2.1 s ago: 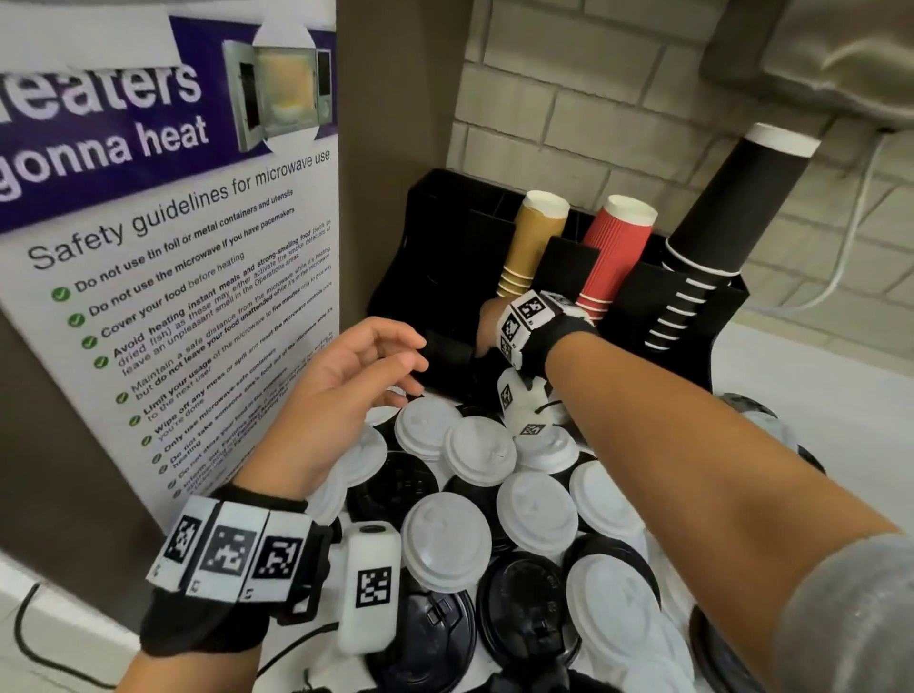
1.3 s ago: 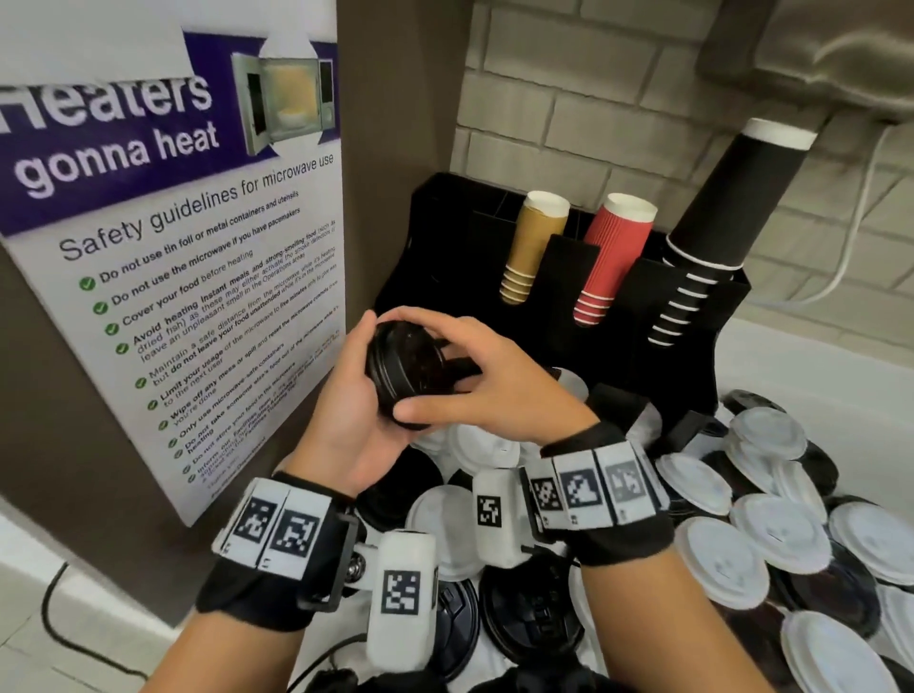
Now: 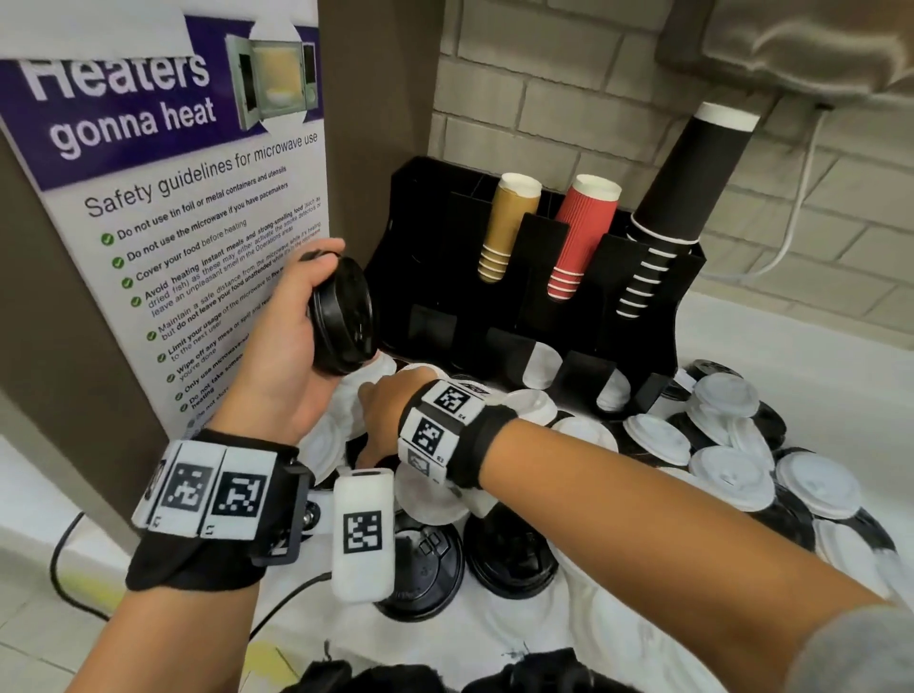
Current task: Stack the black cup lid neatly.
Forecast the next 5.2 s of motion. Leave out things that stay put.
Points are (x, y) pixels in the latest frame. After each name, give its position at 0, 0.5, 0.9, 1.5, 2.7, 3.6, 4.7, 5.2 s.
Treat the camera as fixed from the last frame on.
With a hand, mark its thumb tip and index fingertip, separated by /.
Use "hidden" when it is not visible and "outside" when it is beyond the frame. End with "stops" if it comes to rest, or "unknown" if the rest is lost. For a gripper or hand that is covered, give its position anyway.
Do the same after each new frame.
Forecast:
stack of black cup lids: (343, 314) (348, 317) (399, 341) (430, 351) (344, 289) (418, 374) (311, 273) (308, 264)
black cup lid: hidden (404, 375) (462, 341) hidden hidden hidden hidden hidden
black cup lid: (418, 569) (418, 569) (418, 569) (418, 569) (401, 583) hidden hidden hidden
left hand: (330, 256)/(350, 244) (339, 264)/(353, 244) (394, 288)/(414, 276) (418, 297)/(438, 284) (362, 246)/(359, 229) (418, 321)/(438, 326) (336, 230)/(339, 239) (344, 225)/(337, 231)
right hand: (346, 473)/(377, 417) (408, 410)/(390, 364) (454, 354)/(455, 295) (436, 384)/(437, 299) (437, 586)/(349, 563) (441, 397)/(435, 312) (293, 453)/(297, 421) (339, 463)/(321, 398)

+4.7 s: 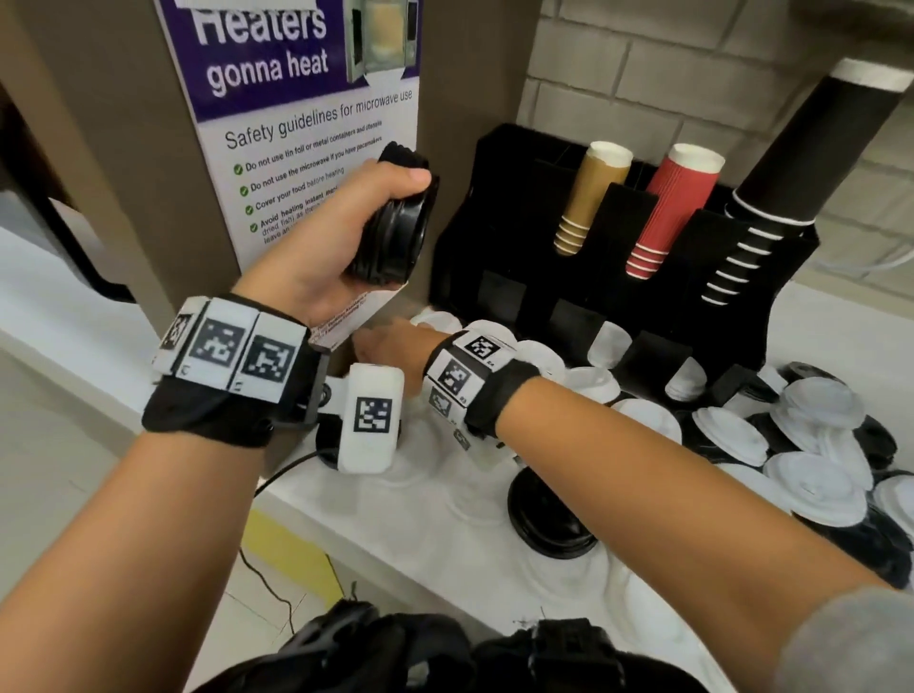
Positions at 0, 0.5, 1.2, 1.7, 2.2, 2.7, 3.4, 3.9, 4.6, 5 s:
stack of black cup lids: (396, 217) (394, 207) (406, 210) (448, 321) (419, 289) (411, 276) (457, 314) (404, 275) (405, 269) (394, 247)
black cup lid: (331, 440) (331, 440) (431, 336) (454, 430) (465, 440) (478, 356) hidden hidden hidden hidden
left hand: (421, 176)/(423, 188) (429, 169)/(422, 179) (426, 174)/(434, 182) (467, 284)/(465, 289) (432, 251)/(434, 257) (426, 245)/(430, 249) (461, 262)/(478, 275) (412, 237)/(423, 242) (417, 232)/(428, 234) (398, 209)/(417, 209)
right hand: (363, 391)/(369, 365) (402, 404)/(392, 345) (424, 361)/(428, 310) (500, 360)/(504, 321) (442, 476)/(409, 406) (468, 377)/(449, 315) (469, 342)/(474, 264) (482, 258)/(479, 244) (417, 316)/(431, 298) (420, 385)/(399, 331)

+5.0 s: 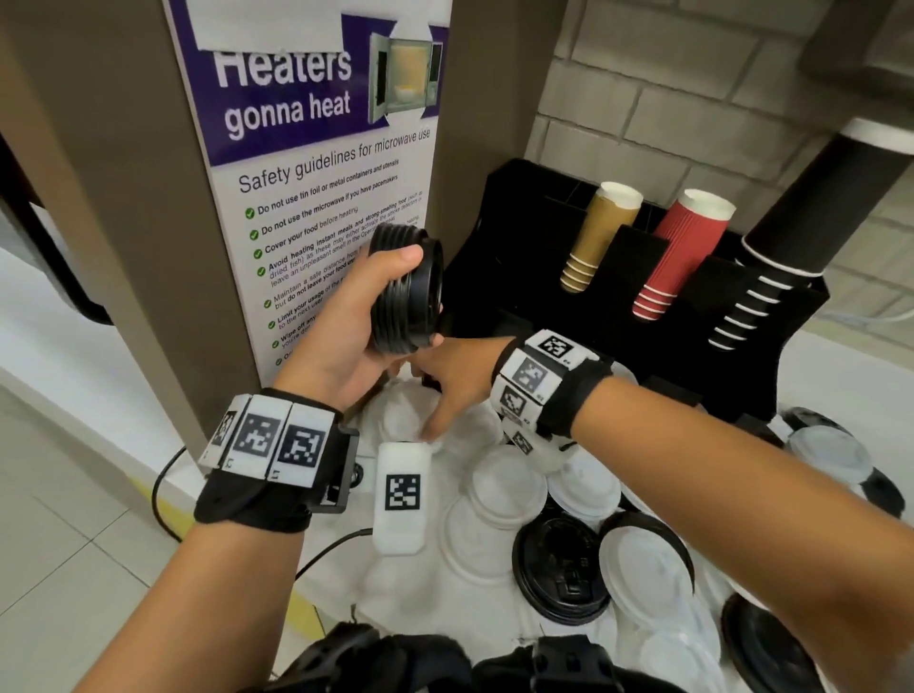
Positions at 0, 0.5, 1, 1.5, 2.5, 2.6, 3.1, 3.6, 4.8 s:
stack of black cup lids: (406, 290) (408, 296) (416, 288) (462, 343) (478, 353) (472, 347) (441, 336) (421, 328) (437, 340)
black cup lid: (441, 383) (438, 378) (474, 316) (511, 342) hidden hidden hidden hidden hidden
black cup lid: hidden hidden (518, 421) (518, 421) (518, 421) (518, 421) (518, 421) (518, 421) (529, 357)
white cup lid: (543, 411) (543, 411) (543, 411) (543, 411) (543, 411) (543, 411) (536, 405) (488, 378) hidden
left hand: (413, 254)/(430, 251) (420, 264)/(434, 255) (433, 252)/(437, 250) (473, 305)/(482, 306) (502, 337)/(495, 294) (493, 331)/(486, 289) (462, 319)/(457, 299) (444, 311)/(436, 286) (460, 318)/(455, 302)
right hand: (422, 427)/(401, 366) (447, 391)/(442, 370) (442, 306)/(458, 269) (516, 362)/(509, 291) (491, 381)/(510, 320) (499, 350)/(508, 312) (514, 428)/(531, 374) (485, 374)/(507, 352) (522, 385)/(522, 327)

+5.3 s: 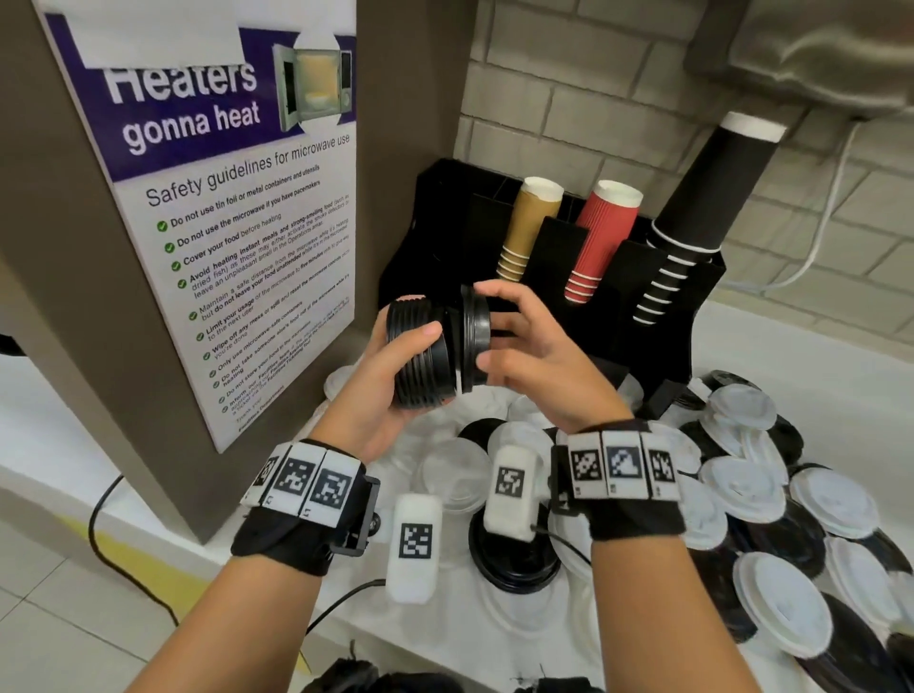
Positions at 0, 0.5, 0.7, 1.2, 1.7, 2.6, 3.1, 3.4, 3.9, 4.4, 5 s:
stack of black cup lids: (421, 351) (442, 359) (419, 353) (370, 326) (374, 336) (392, 332) (451, 356) (474, 364) (463, 362) (415, 342) (420, 354)
black cup lid: (481, 433) (481, 433) (481, 433) (481, 433) (481, 433) (476, 348) (522, 357) hidden hidden hidden hidden
left hand: (435, 329)/(433, 308) (450, 334)/(452, 313) (436, 331)/(425, 306) (382, 301)/(379, 287) (386, 309)/(382, 297) (409, 307)/(400, 295) (471, 339)/(465, 307) (485, 348)/(486, 315) (482, 344)/(473, 312) (430, 319)/(423, 306) (435, 335)/(425, 322)
right hand: (475, 361)/(472, 290) (466, 393)/(461, 306) (457, 373)/(458, 306) (447, 495)/(426, 424) (457, 450)/(468, 393) (464, 354)/(477, 308) (521, 357)/(521, 298) (506, 390)/(500, 315) (487, 384)/(506, 336) (494, 366)/(485, 324) (519, 582)/(460, 495)

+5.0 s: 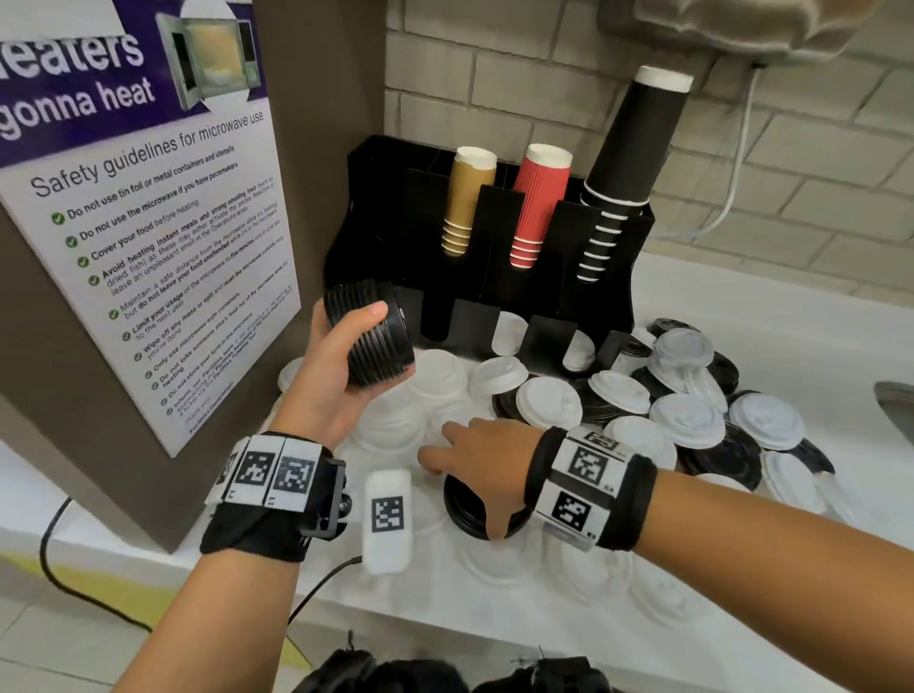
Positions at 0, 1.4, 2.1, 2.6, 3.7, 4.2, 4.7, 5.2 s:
stack of black cup lids: (370, 332) (450, 347) (369, 292) (390, 300) (456, 340) (495, 358) (470, 339) (413, 317)
black cup lid: (510, 406) (510, 406) (510, 406) (530, 404) (532, 324) hidden hidden hidden
black cup lid: (576, 442) (576, 442) (576, 442) (576, 442) (576, 442) (576, 442) (576, 442) (576, 490)
left hand: (381, 309)/(372, 299) (456, 319)/(470, 314) (332, 266)/(369, 257) (359, 269)/(401, 266) (430, 304)/(475, 308) (477, 328)/(509, 331) (441, 308)/(486, 309) (371, 289)/(421, 285)
right hand: (494, 535)/(429, 464) (471, 346)/(482, 318) (536, 426)/(523, 372) (512, 401)/(545, 374) (523, 343)/(534, 302) (512, 353)/(507, 306) (507, 346)/(515, 307) (542, 506)/(501, 443)

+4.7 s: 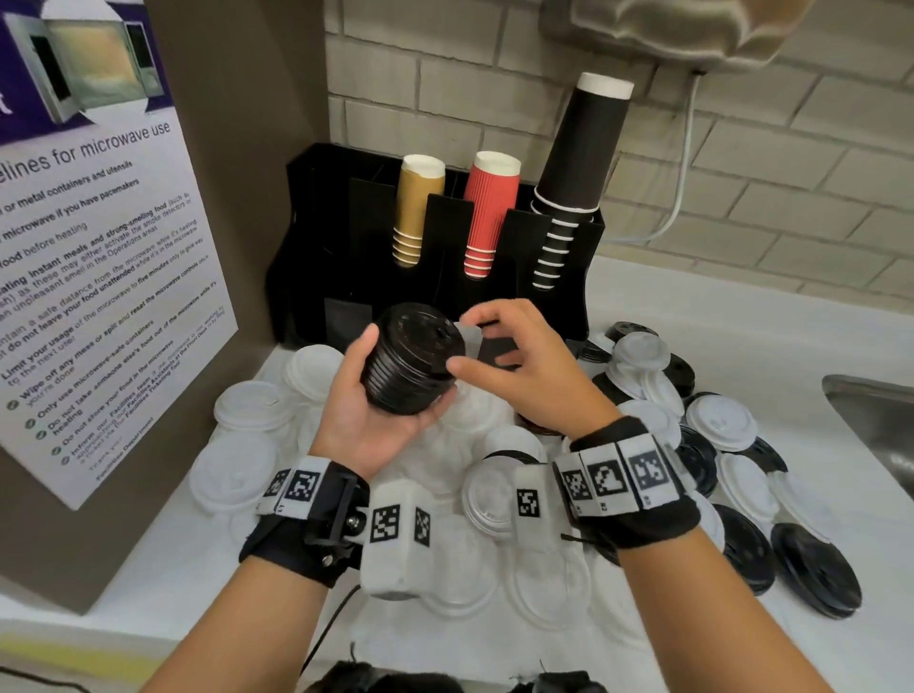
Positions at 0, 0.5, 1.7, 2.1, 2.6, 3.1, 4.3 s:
stack of black cup lids: (413, 359) (351, 338) (416, 364) (457, 382) (469, 384) (439, 364) (448, 371)
black cup lid: (511, 457) (525, 516) (499, 385) hidden hidden hidden hidden
black cup lid: (621, 534) (621, 534) (621, 534) (621, 534) (621, 534) (621, 534) (599, 504)
white cup lid: (494, 493) (486, 497) (533, 526) stops
white cup lid: hidden hidden (590, 449) (594, 453) (599, 458) (603, 463) hidden
left hand: (380, 328)/(430, 327) (301, 311)/(360, 303) (377, 330)/(429, 329) (426, 350)/(467, 356) (438, 349)/(483, 356) (404, 335)/(454, 336) (416, 339)/(464, 344)
right hand: (449, 366)/(457, 324) (498, 528)/(455, 464) (497, 399)/(499, 337) (476, 382)/(470, 315) (471, 392)/(468, 321) (603, 452)/(603, 423) (592, 529)/(569, 454)

